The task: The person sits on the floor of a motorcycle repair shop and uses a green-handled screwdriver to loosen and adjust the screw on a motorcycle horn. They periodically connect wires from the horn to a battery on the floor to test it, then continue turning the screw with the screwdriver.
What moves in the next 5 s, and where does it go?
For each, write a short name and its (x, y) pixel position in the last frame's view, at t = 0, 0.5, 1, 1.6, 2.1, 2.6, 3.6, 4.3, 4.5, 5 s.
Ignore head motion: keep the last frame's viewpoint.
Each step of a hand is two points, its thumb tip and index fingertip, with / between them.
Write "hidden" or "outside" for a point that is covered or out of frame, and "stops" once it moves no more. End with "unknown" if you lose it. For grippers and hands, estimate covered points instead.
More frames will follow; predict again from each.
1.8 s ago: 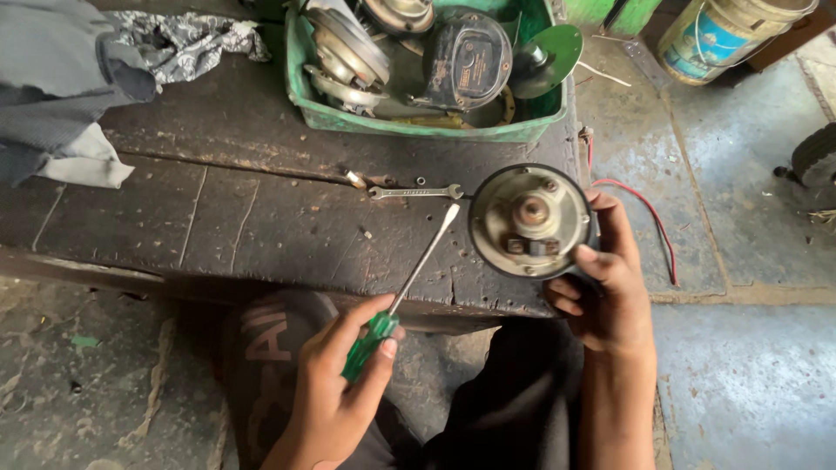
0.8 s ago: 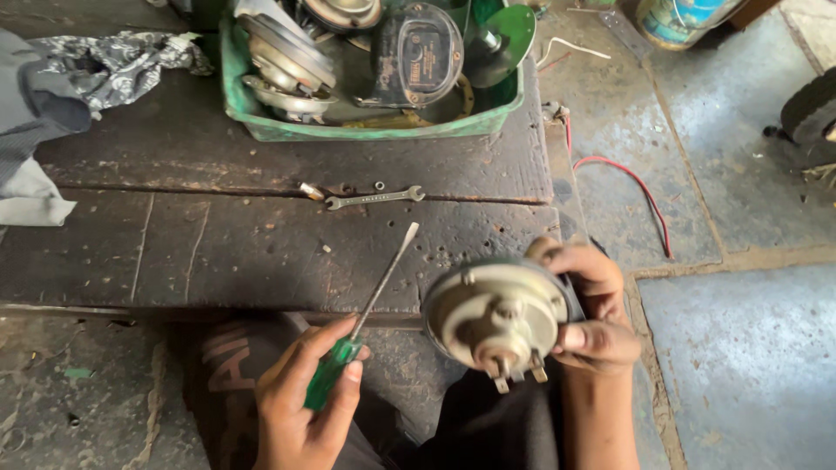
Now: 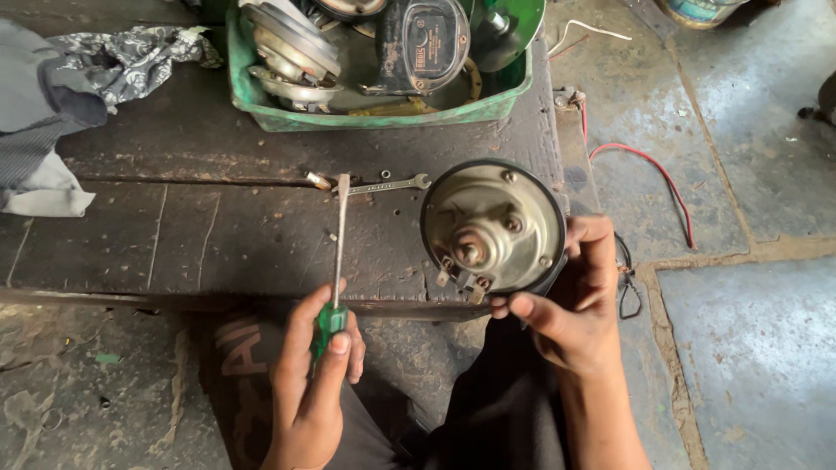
green-handled screwdriver: (336, 287) (346, 291) (367, 291) (376, 370) (278, 300) (327, 292) (348, 300) (425, 394) (429, 399) (409, 401)
black and silver motorcycle horn: (494, 230) (514, 237) (542, 271) (497, 357) (429, 356) (439, 326) (412, 354) (549, 293) (520, 314) (491, 341)
left hand: (342, 336)/(340, 289) (350, 342)/(345, 297) (365, 344)/(363, 302) (454, 400)/(412, 378) (386, 385)/(343, 317) (388, 362)/(377, 299) (384, 337)/(366, 329) (397, 421)/(402, 365) (369, 440)/(394, 371) (345, 449)/(370, 397)
right hand: (513, 302)/(561, 242) (501, 301)/(583, 282) (515, 315)/(570, 343) (456, 374)/(491, 411) (492, 382)/(564, 314) (512, 350)/(507, 313) (438, 407)/(450, 307) (602, 352)/(562, 236) (556, 386)/(524, 264) (528, 419)/(483, 270)

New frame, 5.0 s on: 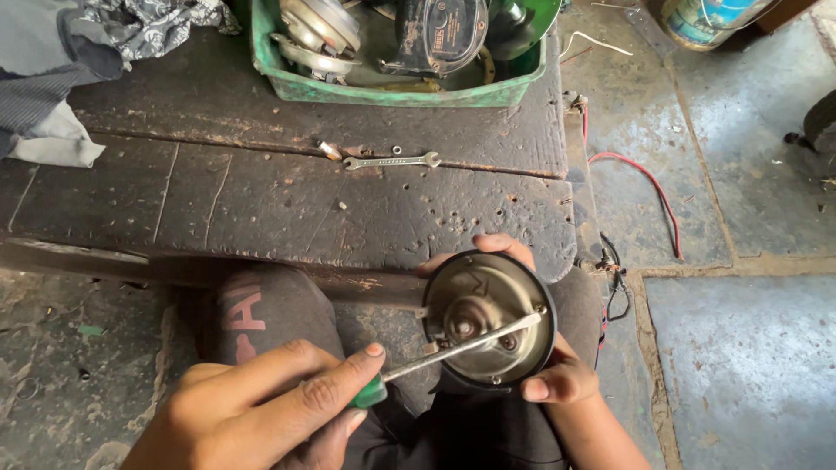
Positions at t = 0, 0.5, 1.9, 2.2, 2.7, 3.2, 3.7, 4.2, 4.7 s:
green-handled screwdriver: (408, 368) (390, 383) (370, 424) (355, 415) (357, 402) (376, 395) (373, 395) (363, 392) (386, 391)
black and silver motorcycle horn: (489, 320) (468, 326) (465, 343) (455, 348) (450, 342) (461, 332) (458, 336) stops
left hand: (341, 412)/(371, 360) (321, 440)/(354, 384) outside/(358, 415) outside/(341, 410) (316, 460)/(340, 398) (338, 448)/(360, 385) (335, 446)/(358, 383) (325, 446)/(349, 382) (353, 447)/(363, 400)
right hand: (522, 392)/(483, 254) (508, 399)/(456, 247) (461, 425)/(443, 278) (460, 423)/(429, 284) (452, 415)/(419, 283) (466, 405)/(434, 269) (465, 412)/(432, 273) stops

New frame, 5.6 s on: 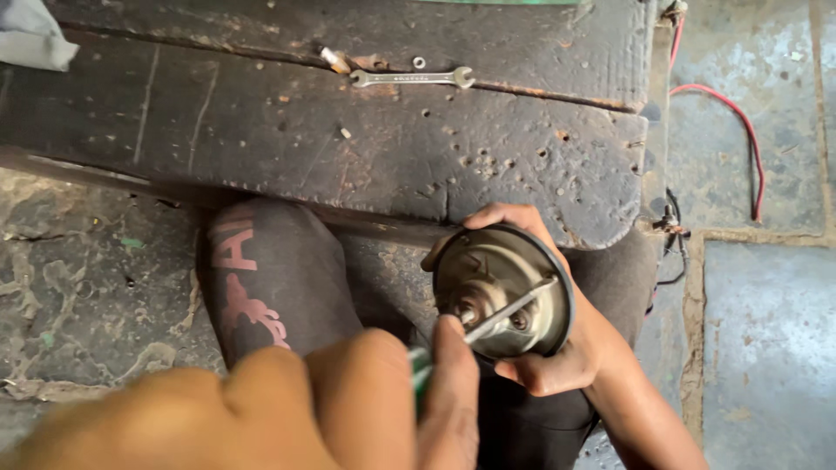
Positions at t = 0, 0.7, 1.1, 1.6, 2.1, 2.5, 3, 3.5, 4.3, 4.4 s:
green-handled screwdriver: (460, 342) (448, 369) (472, 368) (518, 336) (417, 371) (425, 380) (419, 378) (404, 384) (364, 361) (358, 355)
black and silver motorcycle horn: (503, 292) (499, 299) (506, 298) (572, 279) (549, 338) (541, 335) (531, 338) (524, 337) (501, 336) (482, 335)
left hand: (409, 433)/(418, 358) (413, 468)/(423, 386) (432, 393)/(377, 381) (449, 451)/(479, 338) (341, 448)/(392, 375) (372, 421)/(412, 384) (355, 401)/(393, 381) (357, 402)/(397, 402) (352, 391)/(368, 371) (342, 397)/(355, 369)
right hand: (485, 308)/(470, 213) (509, 376)/(474, 230) (502, 365)/(486, 228) (523, 354)/(606, 194) (472, 355)/(607, 278) (483, 349)/(593, 256) (463, 351)/(572, 278) (469, 349)/(568, 287) (487, 378)/(478, 292) (473, 378)/(474, 274)

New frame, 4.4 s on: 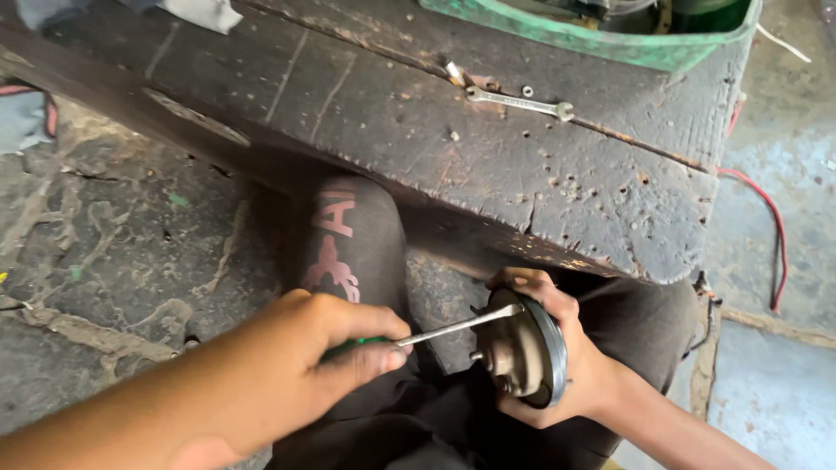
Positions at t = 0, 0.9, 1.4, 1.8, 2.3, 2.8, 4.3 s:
green-handled screwdriver: (411, 339) (526, 126) (490, 132) stops
black and silver motorcycle horn: (522, 349) (631, 351) (558, 356) hidden hidden hidden (678, 417)
red battery wire: (747, 180) (747, 180) (747, 180) (747, 180) (747, 180) (772, 248) (696, 306)
left hand: (407, 368)/(414, 350) (475, 148)/(519, 117) (536, 342)/(558, 299) (470, 272)/(484, 240) (463, 167)/(452, 127) (469, 142)/(448, 85) (675, 385)/(704, 375)
right hand: (503, 390)/(529, 290) (624, 428)/(636, 275) (562, 322)/(580, 269) outside/(765, 219) (675, 197)/(711, 158) (749, 245)/(760, 239) (693, 422)/(713, 403)

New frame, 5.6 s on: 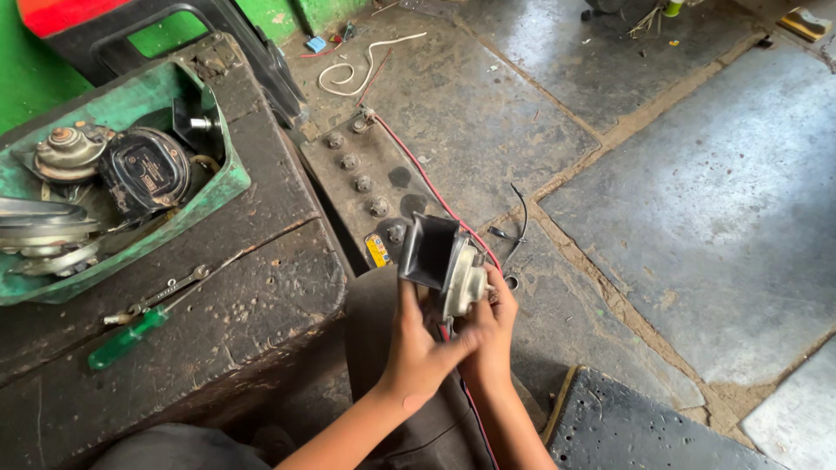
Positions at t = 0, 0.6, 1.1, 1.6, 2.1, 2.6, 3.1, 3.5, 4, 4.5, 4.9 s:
green-handled screwdriver: (167, 309) (167, 309) (167, 309) (167, 309) (167, 309) (167, 309) (167, 309) (167, 309) (167, 309) (167, 309) (181, 294)
black and silver motorcycle horn: (444, 268) (448, 197) (447, 209) (449, 209) (448, 209) (443, 211) (439, 210) (458, 213) (372, 237) (213, 281) (53, 360)
red battery wire: (464, 226) (465, 223) (483, 203) (477, 202) (480, 202) (479, 200) (480, 200) (486, 203) (358, 237) stops
left hand: (490, 331)/(444, 259) (454, 217)/(433, 190) (443, 231)/(423, 208) (442, 232)/(423, 210) (441, 233)/(422, 210) (440, 235)/(420, 213) (440, 234)/(418, 212) (460, 232)/(439, 202) (453, 299)/(451, 258) (168, 319)/(157, 277) (30, 409)/(41, 370)
right hand: (473, 291)/(469, 264) (498, 258)/(488, 260) (485, 237)/(486, 233) (474, 232)/(479, 229) (473, 233)/(477, 230) (468, 230)/(477, 232) (466, 230)/(473, 234) (489, 222)/(492, 222) (485, 302)/(486, 291) (272, 233)/(248, 190) (175, 291)/(173, 258)

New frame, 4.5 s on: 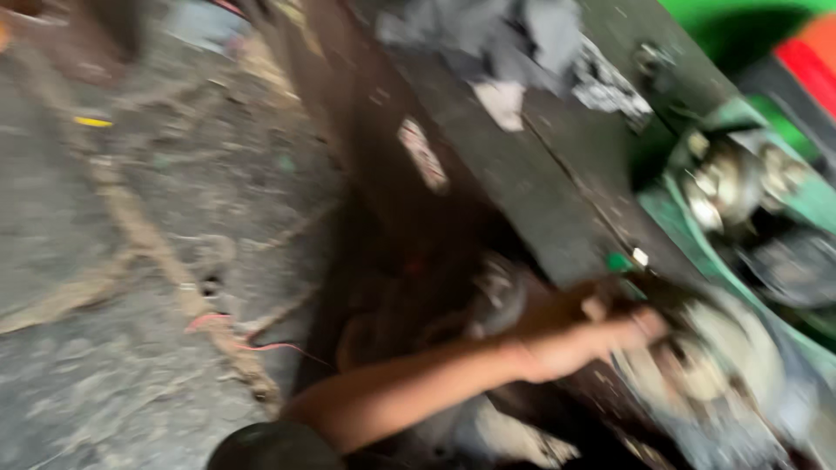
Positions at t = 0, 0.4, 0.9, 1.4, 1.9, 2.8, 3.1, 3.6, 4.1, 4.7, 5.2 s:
green-handled screwdriver: (620, 264) (652, 297) (695, 344) outside (574, 420) (570, 410) (568, 410) (564, 412) (584, 423) (620, 442) (629, 445)
black and silver motorcycle horn: (699, 366) (609, 235) (583, 247) (579, 278) (587, 280) (571, 280) (570, 279) (567, 277) (569, 280) (611, 302) (607, 292)
left hand: (652, 324)/(655, 278) (571, 230)/(574, 206) (552, 244)/(542, 212) (573, 280)/(572, 252) (582, 292)/(589, 252) (564, 292)/(572, 257) (564, 290)/(571, 253) (558, 289)/(564, 252) (561, 299)/(578, 257) (597, 321)/(628, 276) (594, 312)/(623, 271)
right hand: (757, 418)/(817, 402) (623, 279)/(652, 269) (647, 351)/(699, 342) outside (560, 458)/(565, 413) (556, 446)/(557, 396) (555, 441)/(554, 393) (561, 443)/(544, 393) (584, 453)/(555, 395) outside/(606, 418) (626, 456)/(596, 403)

